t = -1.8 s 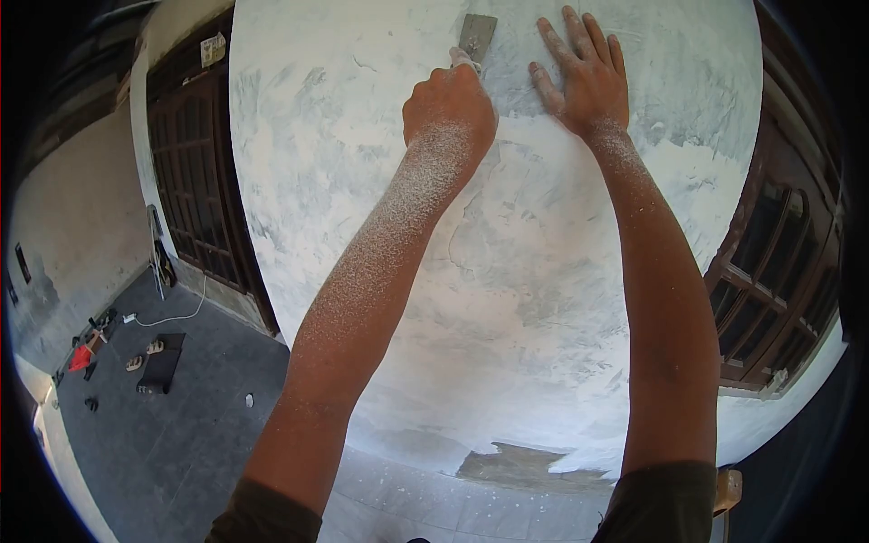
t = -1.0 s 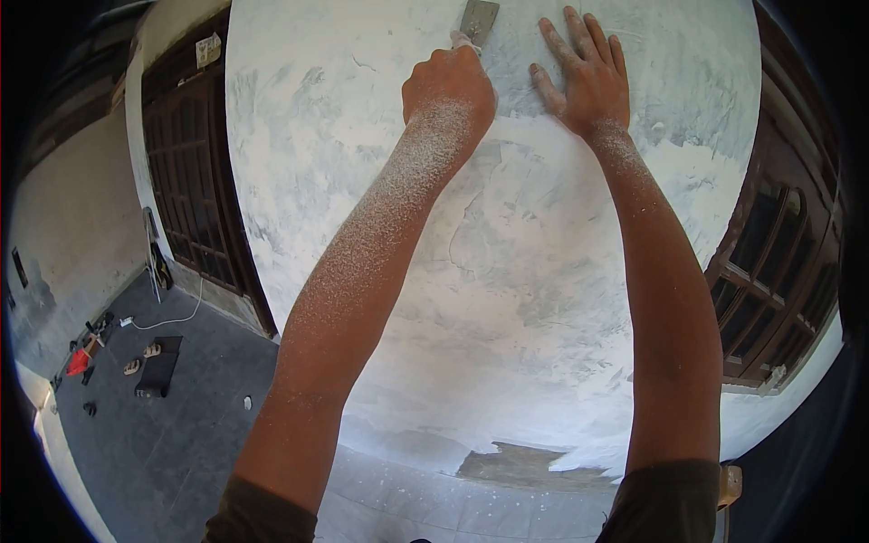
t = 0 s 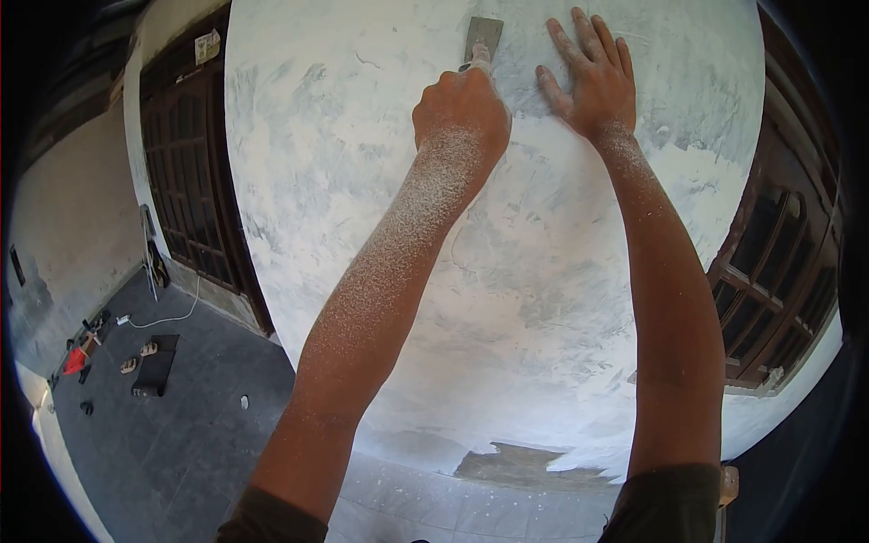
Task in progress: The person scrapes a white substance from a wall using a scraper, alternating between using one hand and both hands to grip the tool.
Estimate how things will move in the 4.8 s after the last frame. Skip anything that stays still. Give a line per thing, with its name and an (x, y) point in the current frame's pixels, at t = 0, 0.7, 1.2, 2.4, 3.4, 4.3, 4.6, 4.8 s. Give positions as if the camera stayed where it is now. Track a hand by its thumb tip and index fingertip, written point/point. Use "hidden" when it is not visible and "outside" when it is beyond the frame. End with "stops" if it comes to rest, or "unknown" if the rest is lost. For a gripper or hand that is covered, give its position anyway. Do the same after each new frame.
metal putty scraper: (479, 49) (480, 43) (480, 32) (483, 22) (483, 13) (488, 24) (486, 1) (482, 27)
left hand: (484, 92)/(470, 61) (483, 79)/(471, 48) (485, 75)/(473, 44) (485, 70)/(472, 35) (491, 55)/(476, 28) (496, 65)/(482, 35) (489, 49)/(476, 18) (488, 65)/(473, 34)

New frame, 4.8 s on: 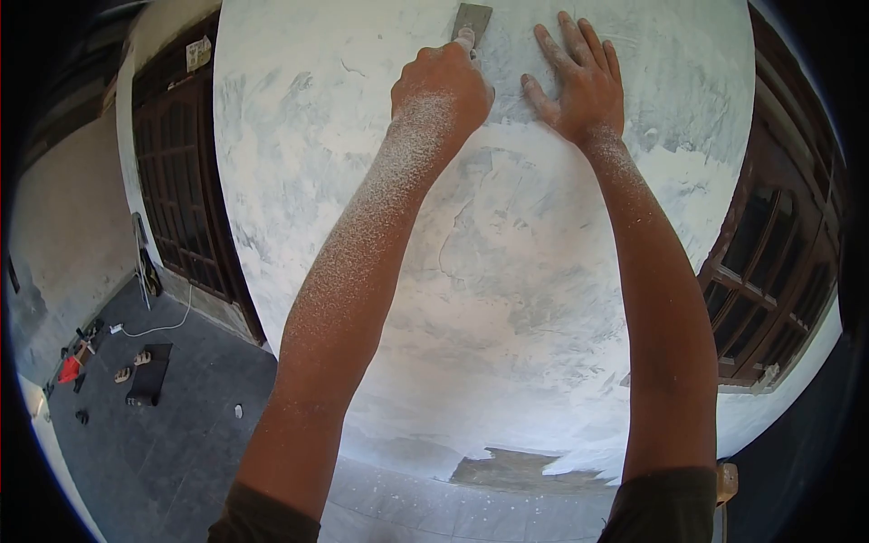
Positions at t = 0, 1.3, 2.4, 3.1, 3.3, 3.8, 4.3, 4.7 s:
metal putty scraper: (467, 33) (470, 10) (470, 5) outside (473, 39) (473, 18) (472, 5) (470, 2)
left hand: (473, 71)/(458, 40) (479, 58)/(464, 29) (480, 54)/(462, 19) (485, 42)/(471, 11) (479, 83)/(463, 47) (477, 69)/(460, 31) (480, 49)/(460, 15) (479, 40)/(463, 11)

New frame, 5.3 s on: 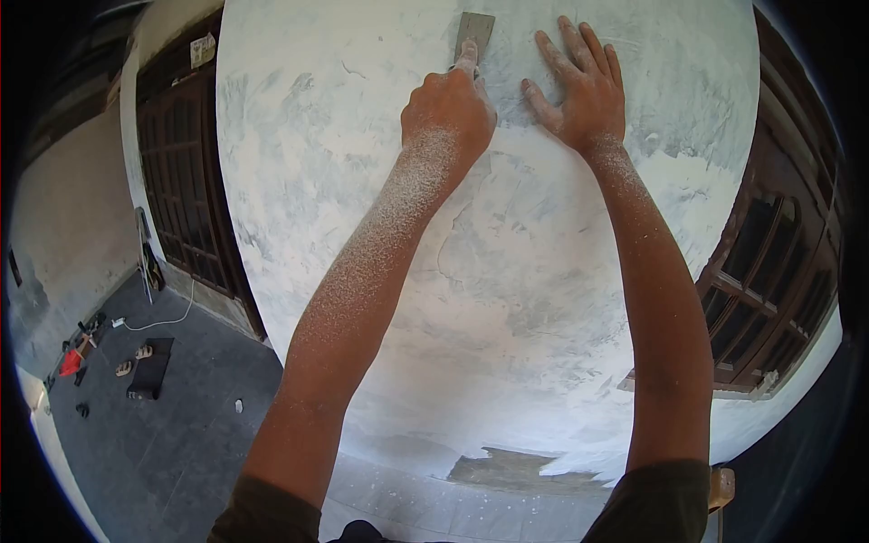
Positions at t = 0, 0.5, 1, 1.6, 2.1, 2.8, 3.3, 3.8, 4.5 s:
metal putty scraper: (471, 48) (466, 17) (463, 31) (466, 25) (465, 15) (464, 13) (462, 57) (463, 56) (462, 72)
left hand: (469, 90)/(461, 54) (471, 54)/(457, 21) (469, 69)/(456, 36) (472, 63)/(458, 32) (466, 49)/(457, 15) (467, 50)/(455, 21) (466, 99)/(454, 65) (469, 100)/(455, 69) (465, 116)/(454, 76)

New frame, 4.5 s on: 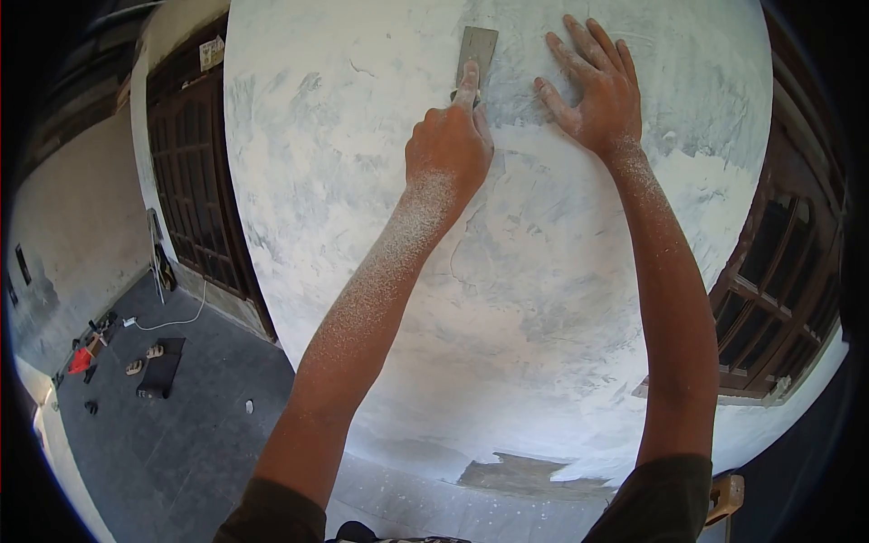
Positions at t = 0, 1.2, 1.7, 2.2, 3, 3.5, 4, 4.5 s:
metal putty scraper: (472, 69) (474, 64) (476, 5) (465, 28) (432, 8) outside stops
left hand: (477, 114)/(465, 73) (482, 108)/(469, 72) (481, 44)/(466, 10) (466, 68)/(457, 31) (407, 36)/(419, 15) (399, 8)/outside outside outside

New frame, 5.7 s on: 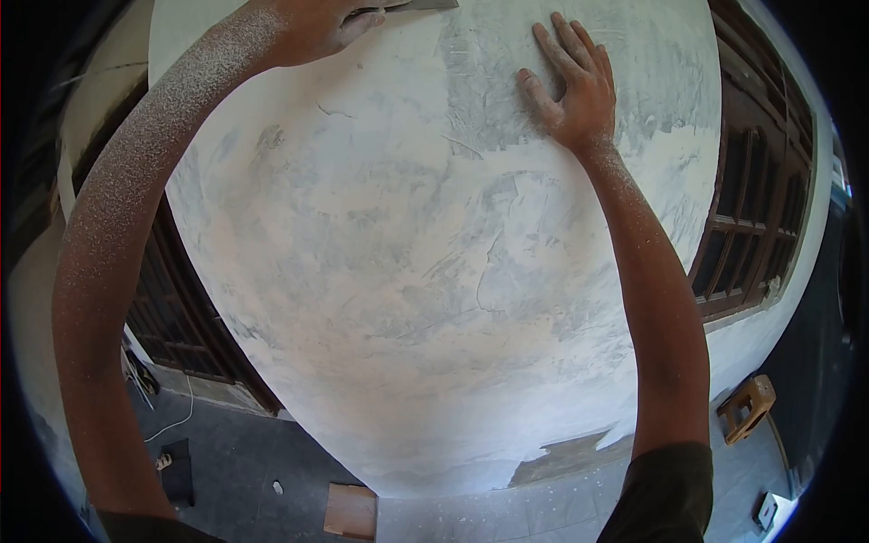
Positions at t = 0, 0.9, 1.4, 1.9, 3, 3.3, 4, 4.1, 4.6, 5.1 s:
metal putty scraper: (405, 4) (438, 46) (461, 7) (456, 2) (449, 1) (457, 22) (468, 51) (464, 20) (460, 18) (461, 55)
left hand: (376, 20)/outside (431, 86)/(418, 58) (467, 54)/(444, 30) (470, 44)/(447, 30) (467, 38)/(439, 7) (472, 64)/(445, 28) (485, 94)/(455, 56) (483, 60)/(452, 30) (477, 64)/(450, 25) (482, 94)/(450, 54)

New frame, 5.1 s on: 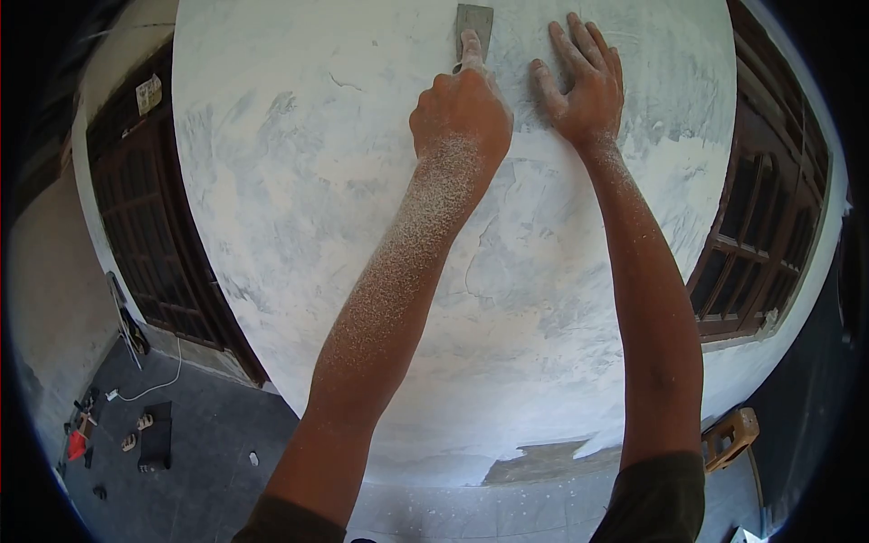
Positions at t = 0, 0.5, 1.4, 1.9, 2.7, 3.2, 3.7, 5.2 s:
metal putty scraper: (472, 41) (471, 58) (464, 8) (462, 7) (464, 7) (469, 28) (465, 5) (473, 57)
left hand: (488, 79)/(462, 39) (485, 101)/(460, 63) (474, 42)/(449, 7) (475, 42)/(450, 10) (477, 44)/(453, 8) (484, 61)/(456, 24) (479, 45)/(450, 11) (485, 99)/(459, 59)

